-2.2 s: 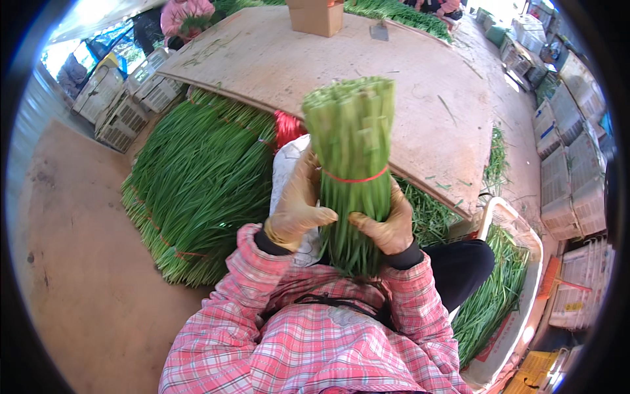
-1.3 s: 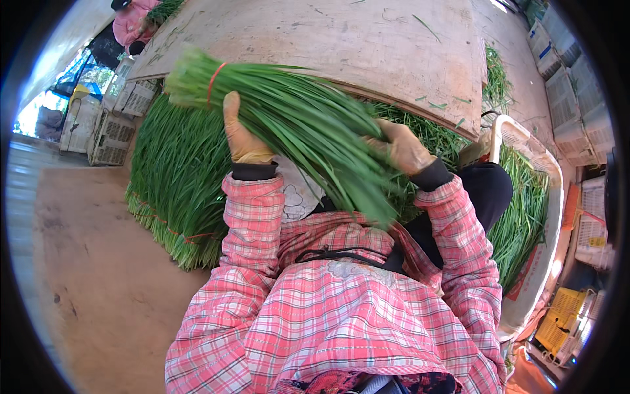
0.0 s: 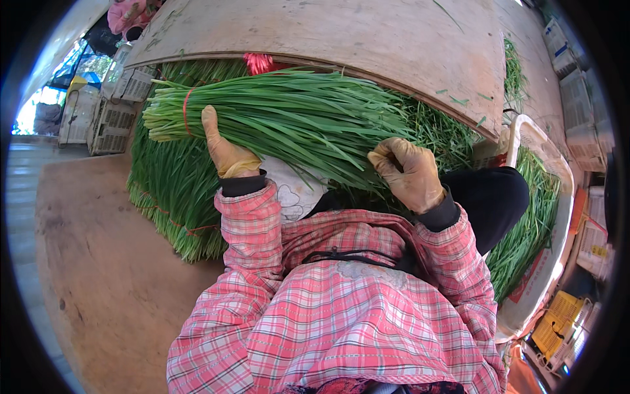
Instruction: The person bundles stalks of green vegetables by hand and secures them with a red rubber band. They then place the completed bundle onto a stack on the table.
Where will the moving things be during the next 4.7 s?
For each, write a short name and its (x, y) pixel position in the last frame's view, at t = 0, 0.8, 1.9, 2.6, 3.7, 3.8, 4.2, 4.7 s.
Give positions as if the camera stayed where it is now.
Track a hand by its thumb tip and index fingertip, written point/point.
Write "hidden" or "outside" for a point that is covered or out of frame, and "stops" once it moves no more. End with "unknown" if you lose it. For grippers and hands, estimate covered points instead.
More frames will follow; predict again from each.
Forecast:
bundle of green chives with red band: (276, 118) hidden (277, 131) (257, 134) (265, 147) (268, 147) stops
right hand: (367, 161)/(377, 157) (407, 155)/(413, 144) (343, 204)/(343, 187) (429, 162)/(433, 154) (386, 135)/(390, 127) (383, 144)/(386, 133) (362, 132)/(365, 119) (354, 145)/(359, 135)

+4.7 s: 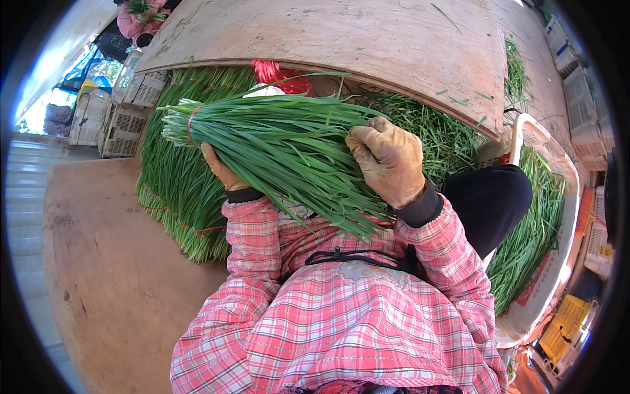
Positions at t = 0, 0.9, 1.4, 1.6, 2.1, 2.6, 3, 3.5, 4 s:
bundle of green chives with red band: (276, 148) (271, 152) (271, 154) (269, 155) (268, 156) (267, 155) (260, 159) (250, 184) (244, 198)
left hand: (202, 145)/(219, 119) (203, 151)/(219, 124) (202, 157)/(216, 128) (203, 158)/(219, 127) (206, 157)/(230, 123) (205, 160)/(228, 122) (201, 162)/(220, 117) (213, 120)/(214, 147) (198, 137)/(212, 150)
right hand: (352, 145)/(357, 135) (344, 159)/(346, 143) (399, 189)/(401, 179) (399, 169)/(401, 165) (325, 169)/(324, 151) (313, 174)/(317, 146) (318, 195)/(316, 191) (411, 190)/(412, 176) (384, 236)/(384, 233)

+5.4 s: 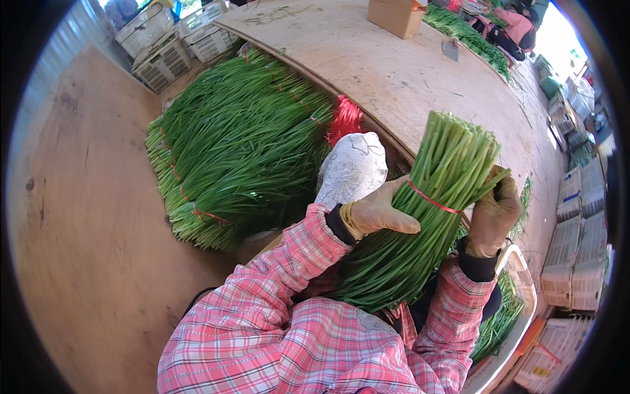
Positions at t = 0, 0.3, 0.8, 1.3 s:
bundle of green chives with red band: (415, 222) (380, 174) (209, 147) (250, 101)
left hand: (418, 231)/(429, 180) (364, 176)/(386, 138) (209, 117)/(203, 110) (271, 102)/(267, 83)
right hand: (484, 170)/(482, 166) (409, 170)/(437, 125) (348, 216)/(348, 203) (365, 204)/(360, 199)

